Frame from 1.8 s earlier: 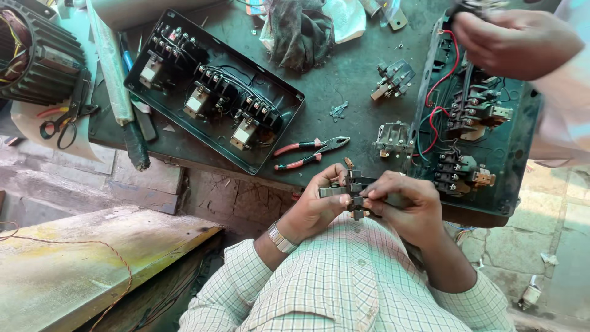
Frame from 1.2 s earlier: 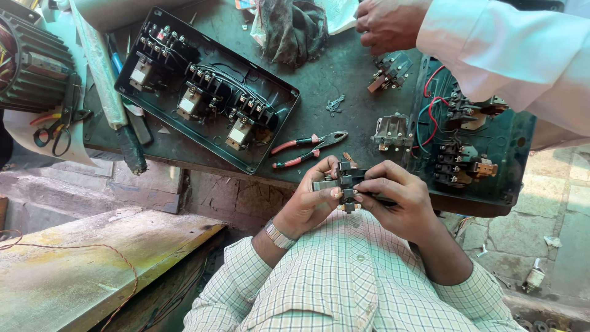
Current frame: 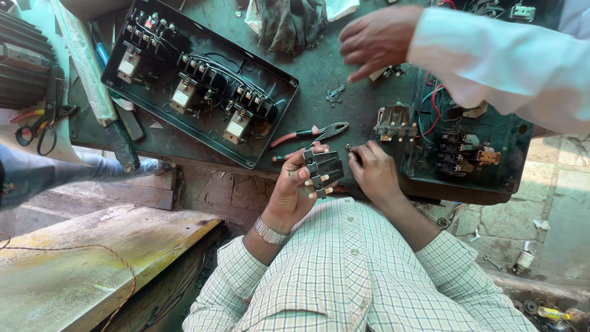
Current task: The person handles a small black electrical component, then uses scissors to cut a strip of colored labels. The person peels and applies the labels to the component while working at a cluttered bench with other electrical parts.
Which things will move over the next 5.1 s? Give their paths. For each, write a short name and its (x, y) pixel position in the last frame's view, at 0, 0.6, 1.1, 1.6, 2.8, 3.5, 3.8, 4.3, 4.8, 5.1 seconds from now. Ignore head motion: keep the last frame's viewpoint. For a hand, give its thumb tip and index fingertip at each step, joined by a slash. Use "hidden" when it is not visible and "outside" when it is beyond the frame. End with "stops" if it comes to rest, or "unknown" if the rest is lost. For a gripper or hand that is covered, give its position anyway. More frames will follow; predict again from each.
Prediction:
small black contact carrier: (322, 172) (320, 178) (333, 188) (333, 188) (343, 196) (335, 189) (340, 175) (353, 176) (361, 182) (361, 182)
small copper contact strip: (348, 148) (358, 152) (358, 152) (358, 152) (358, 152) (358, 152) (362, 142) (406, 153) (364, 164) (364, 164)
left hand: (306, 171)/(319, 150) (304, 173)/(322, 155) (318, 178)/(340, 161) (320, 179)/(342, 163) (333, 187)/(348, 172) (310, 177)/(332, 160) (326, 170)/(338, 151) (335, 158)/(349, 151) (345, 163)/(359, 157) (346, 163)/(358, 157)
right hand: (351, 156)/(354, 151) (357, 171)/(360, 165) (350, 188)/(352, 182) (351, 191)/(347, 183) (360, 200)/(363, 187) (372, 172)/(372, 165) (362, 149)/(368, 142) (406, 166)/(406, 157) (378, 170)/(373, 159) (376, 165)/(371, 158)

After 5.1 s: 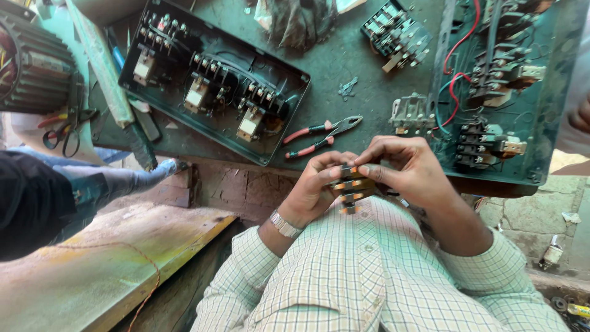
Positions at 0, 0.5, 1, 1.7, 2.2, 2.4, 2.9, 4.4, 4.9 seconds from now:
small black contact carrier: (351, 187) (351, 191) (348, 195) (350, 192) (325, 123) (337, 79) (339, 32) (329, 39) (329, 39)
small copper contact strip: (352, 171) (343, 180) (341, 187) (346, 181) hidden hidden hidden hidden hidden
left hand: (337, 170)/(349, 164) (335, 173)/(344, 171) (329, 180)/(339, 178) (335, 177)/(346, 175) (330, 143)/(328, 129) (352, 110)/(346, 109) (374, 55)/(365, 33) (378, 136)/(376, 129) (368, 117)/(363, 110)
right hand: (364, 172)/(359, 165) (355, 182)/(355, 173) (359, 188)/(360, 179) (374, 174)/(372, 173) (427, 164)/(423, 162) (447, 171)/(443, 169) (509, 178)/(505, 175) outside outside

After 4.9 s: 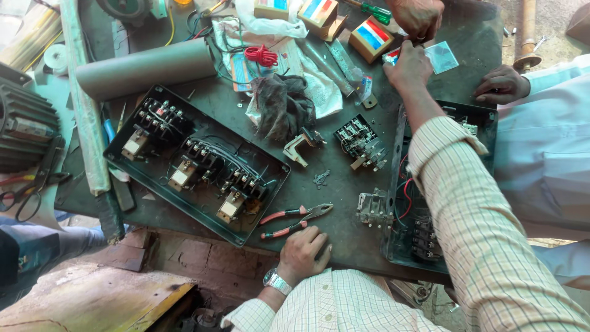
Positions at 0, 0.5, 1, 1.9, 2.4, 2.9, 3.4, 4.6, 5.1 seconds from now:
strip of clear packets with copper parts: (393, 57) (396, 124) (355, 271) (331, 249) (344, 235) (350, 231) (356, 254) stops
small packet with red, white and blue label: hidden (419, 131) (350, 264) (316, 291) (318, 274) (317, 261) (314, 268) (320, 276) (319, 280)
left hand: (330, 247)/(326, 239) (324, 281)/(321, 276) (340, 275)/(338, 262) (313, 254)/(311, 250) (322, 295)/(317, 270) (312, 259)/(312, 234) (318, 257)/(325, 250) (337, 278)/(326, 252) (328, 270)/(318, 243)
right hand: (381, 63)/(405, 40) (401, 144)/(420, 121) (367, 286)/(361, 264) (361, 255)/(353, 249) (347, 262)/(350, 231) (350, 268)/(355, 235) (357, 286)/(361, 260) (341, 283)/(341, 272) (339, 293)/(347, 293)

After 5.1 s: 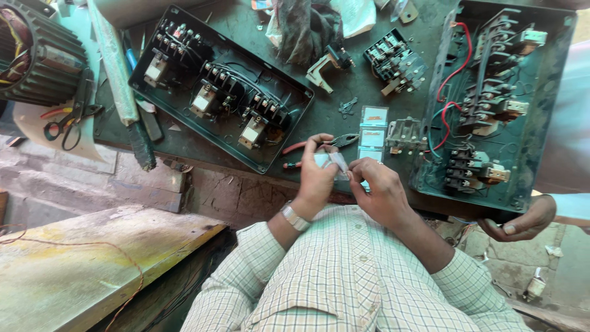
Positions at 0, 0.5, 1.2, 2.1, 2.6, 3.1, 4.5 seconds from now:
small packet with red, white and blue label: (330, 163) (335, 158) (332, 155) (345, 164) (337, 153) (333, 161) (334, 153)
left hand: (341, 163)/(333, 137) (352, 166)/(338, 135) (348, 160)/(341, 138) (346, 148)/(347, 147) (344, 149)/(347, 148) (341, 155)/(346, 153) (333, 152)/(335, 131)
right hand: (350, 177)/(357, 175) (360, 167)/(369, 168) (355, 163)/(360, 155) (353, 154)/(353, 140) (355, 150)/(356, 147) (352, 155)/(355, 154) (347, 172)/(344, 163)

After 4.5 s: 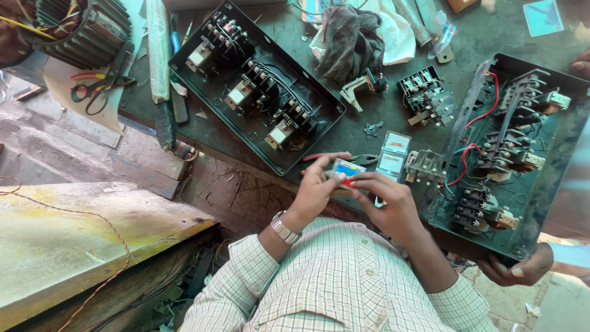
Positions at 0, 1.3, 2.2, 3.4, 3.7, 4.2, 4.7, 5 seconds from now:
small packet with red, white and blue label: (348, 172) (247, 131) (199, 134) (181, 86) (183, 91) (182, 107) (309, 198) (363, 263)
dark grey rag: (350, 41) (350, 41) outside (326, 95) stops
white printed plastic bag: (387, 28) (387, 28) outside outside stops
grey tube roll: (228, 12) (228, 12) (228, 12) hidden outside outside stops
workbench drawer: hidden hidden hidden hidden hidden hidden (367, 245) (373, 255)
left hand: (345, 171)/(350, 153) (243, 131)/(237, 115) (195, 135)/(192, 119) (180, 86)/(178, 85) (184, 93)/(184, 93) (181, 112)/(186, 112) (306, 207)/(310, 201) (346, 281)/(364, 267)
right hand: (355, 192)/(353, 183) (344, 78)/(351, 57) (324, 0)/outside unknown

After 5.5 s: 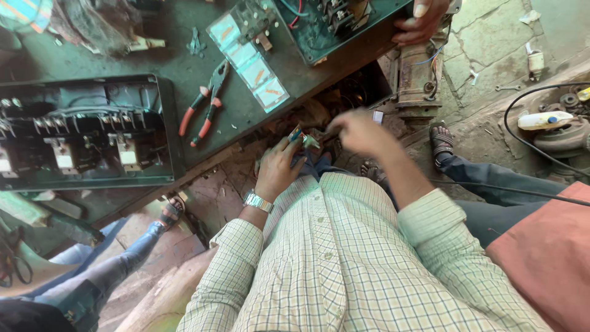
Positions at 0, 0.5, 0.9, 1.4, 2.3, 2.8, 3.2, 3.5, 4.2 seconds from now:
small packet with red, white and blue label: (295, 135) (291, 135) (287, 135) (275, 130) (282, 132) (226, 142) (172, 116) (132, 92) (110, 9)
large dark metal scissors: hidden hidden hidden (379, 96) (434, 129) (292, 70) (228, 58) (193, 54) (233, 19)
workbench drawer: (336, 111) (336, 111) (336, 111) (320, 106) (306, 98) hidden hidden hidden hidden
left hand: (304, 160)/(300, 138) (300, 159)/(295, 140) (289, 157)/(290, 140) (278, 147)/(279, 139) (281, 156)/(282, 141) (213, 139)/(218, 122) (175, 120)/(170, 103) (135, 92)/(143, 87) (116, 8)/(113, 6)
right hand: (340, 128)/(332, 126) (344, 84)/(343, 82) (333, 95)/(350, 80) (380, 101)/(393, 103) (426, 196)/(418, 175) (301, 140)/(298, 123) (237, 114)/(247, 101) (196, 106)/(216, 95) (254, 68)/(263, 46)

